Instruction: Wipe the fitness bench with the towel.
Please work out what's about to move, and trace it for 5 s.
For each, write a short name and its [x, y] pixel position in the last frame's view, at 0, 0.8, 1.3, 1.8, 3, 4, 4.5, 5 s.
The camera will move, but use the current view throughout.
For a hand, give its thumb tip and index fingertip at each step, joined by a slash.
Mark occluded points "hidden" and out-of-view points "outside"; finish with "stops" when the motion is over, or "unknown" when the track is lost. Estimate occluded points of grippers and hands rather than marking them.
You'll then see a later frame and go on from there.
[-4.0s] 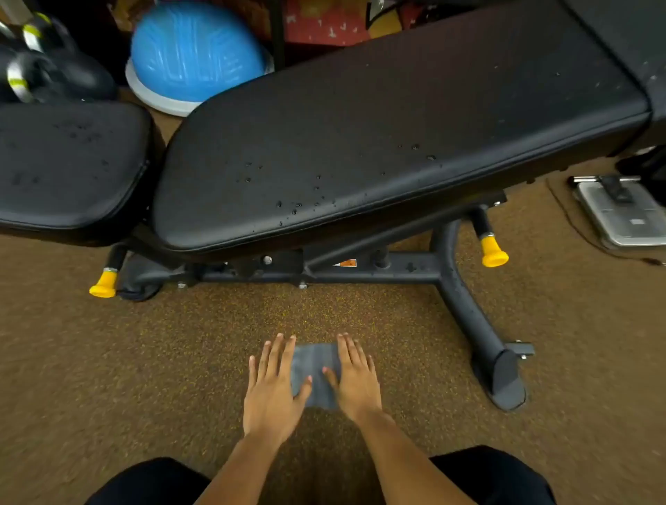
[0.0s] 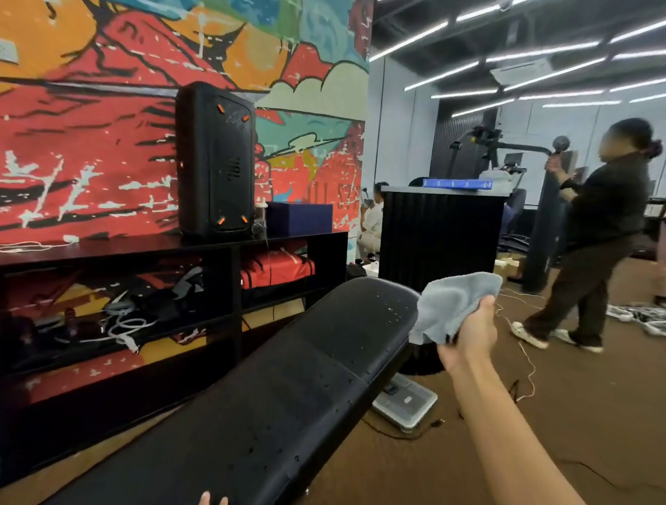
small gray towel: hidden hidden hidden hidden [368, 285] [392, 298] [386, 294] [391, 320]

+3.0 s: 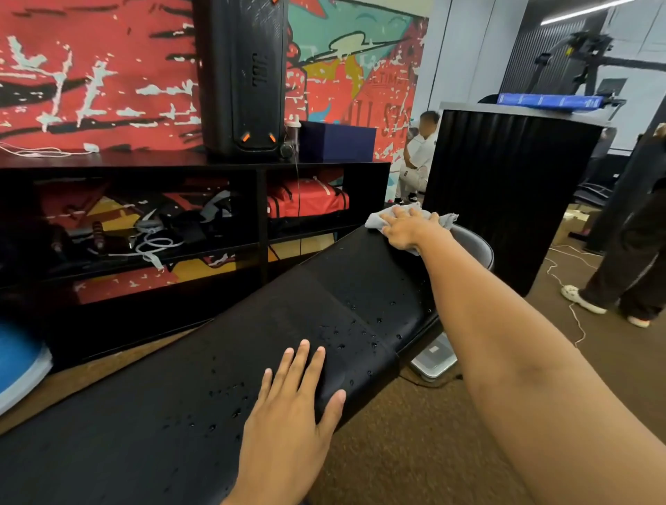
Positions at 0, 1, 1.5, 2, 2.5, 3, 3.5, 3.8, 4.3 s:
small gray towel: [411, 222] [441, 242] [435, 236] [439, 271] [465, 266] [433, 274] [419, 302] [427, 296] [363, 275]
left hand: [339, 402]/[319, 332] [347, 380]/[333, 336] [347, 377]/[327, 325] [344, 404]/[322, 330] [323, 379]/[291, 325] [320, 378]/[292, 328] stops
right hand: [386, 229]/[383, 215] [415, 241]/[410, 224] [409, 235]/[402, 222] [411, 270]/[397, 254] [445, 266]/[436, 244] [404, 271]/[397, 250] [396, 305]/[381, 283] [407, 298]/[394, 275] [336, 276]/[332, 256]

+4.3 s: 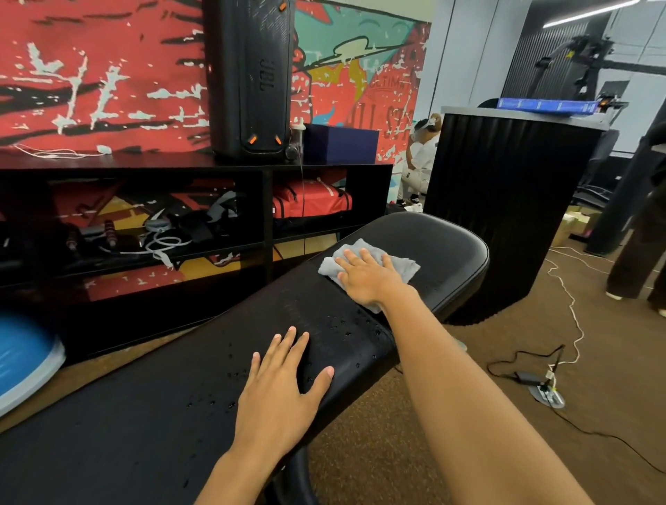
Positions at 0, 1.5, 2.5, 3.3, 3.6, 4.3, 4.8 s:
small gray towel: [367, 271] [378, 307] [427, 308] [328, 288] [323, 302] [346, 327] [325, 274]
left hand: [328, 357]/[302, 317] [313, 352]/[292, 315] [300, 363]/[284, 328] [303, 366]/[285, 330] [287, 359]/[273, 327] [383, 336]/[349, 304] [350, 274]/[334, 254]
right hand: [343, 271]/[338, 253] [346, 314]/[342, 288] [422, 319]/[416, 288] [303, 290]/[300, 284] [290, 312]/[285, 293] [423, 307]/[421, 279] [410, 316]/[413, 282]

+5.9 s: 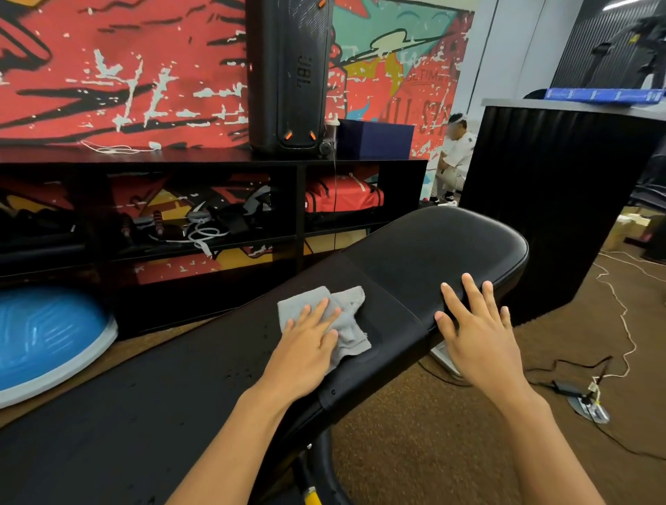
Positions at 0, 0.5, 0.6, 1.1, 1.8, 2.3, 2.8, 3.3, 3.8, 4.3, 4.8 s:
small gray towel: [323, 323] [348, 303] [341, 298] [294, 307] [303, 373] [351, 352] [330, 348] [248, 371] [232, 434] [287, 405] [298, 338]
left hand: [334, 325]/[341, 300] [370, 297]/[352, 270] [361, 292]/[344, 267] [306, 300]/[297, 279] [315, 362]/[320, 329] [383, 363]/[368, 318] [352, 337]/[332, 305] [266, 359]/[243, 333] [261, 428]/[236, 375] [307, 417]/[297, 355] [311, 320]/[300, 294]
right hand: [441, 309]/[444, 278] [439, 310]/[445, 279] [440, 310]/[446, 279] [435, 304]/[442, 275] [423, 304]/[435, 275] stops

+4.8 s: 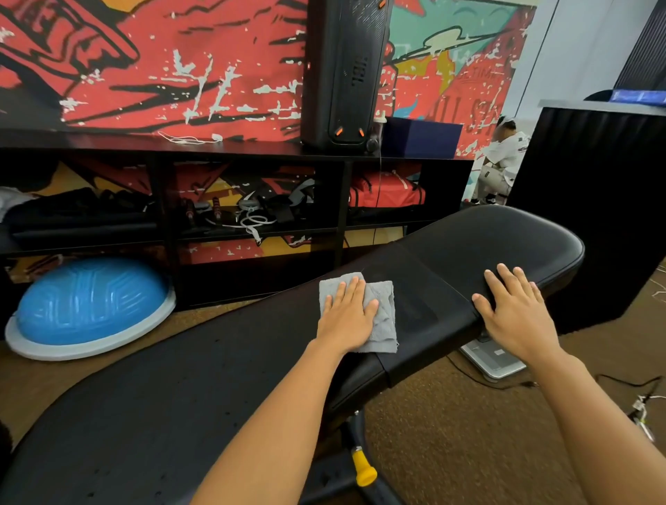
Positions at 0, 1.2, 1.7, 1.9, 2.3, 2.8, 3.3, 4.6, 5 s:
small gray towel: [358, 313] [282, 332] [329, 360] [339, 349] [304, 355] [320, 371] [346, 344] [337, 335] [304, 329]
left hand: [372, 299]/[360, 276] [294, 319]/[278, 301] [344, 343]/[324, 313] [354, 332]/[336, 304] [318, 338]/[301, 313] [338, 355]/[315, 324] [295, 305]/[294, 294] [167, 487]/[151, 461] [168, 490]/[150, 463]
right hand: [476, 293]/[490, 268] [375, 322]/[377, 294] [375, 323]/[378, 294] [375, 323]/[377, 295] [375, 324]/[378, 295] [375, 326]/[377, 299] [313, 337]/[313, 300] [305, 337]/[299, 313] [272, 335]/[268, 314]

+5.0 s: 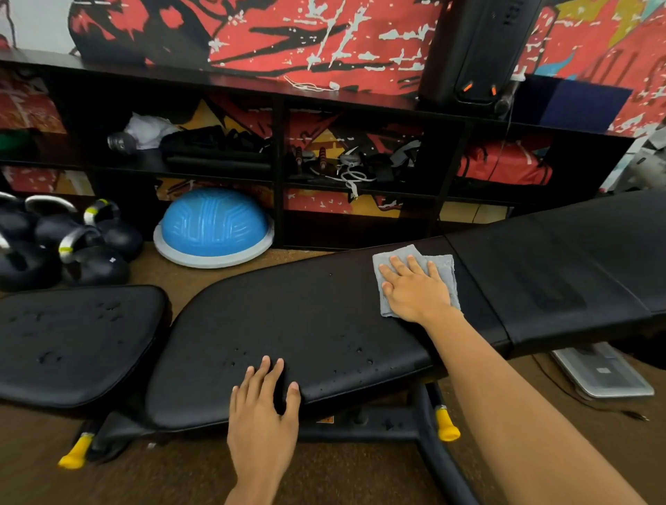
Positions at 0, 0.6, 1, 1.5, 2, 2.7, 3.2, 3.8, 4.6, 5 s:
small gray towel: [416, 282] [388, 302] [407, 309] [396, 274] [356, 275] [373, 301] [379, 299] [349, 327] [419, 332] [380, 326]
left hand: [292, 379]/[277, 355] [290, 367]/[280, 355] [302, 350]/[289, 329] [303, 350]/[290, 328] [303, 350]/[290, 326] [301, 346]/[289, 327] [282, 346]/[266, 325] [283, 349]/[265, 326] [257, 356]/[245, 334] [239, 384]/[225, 361]
right hand: [386, 280]/[381, 261] [358, 298]/[352, 280] [379, 303]/[368, 286] [369, 273]/[365, 258] [331, 276]/[329, 262] [351, 296]/[340, 283] [355, 294]/[346, 282] [325, 323]/[313, 314] [392, 325]/[377, 305] [347, 319]/[340, 298]

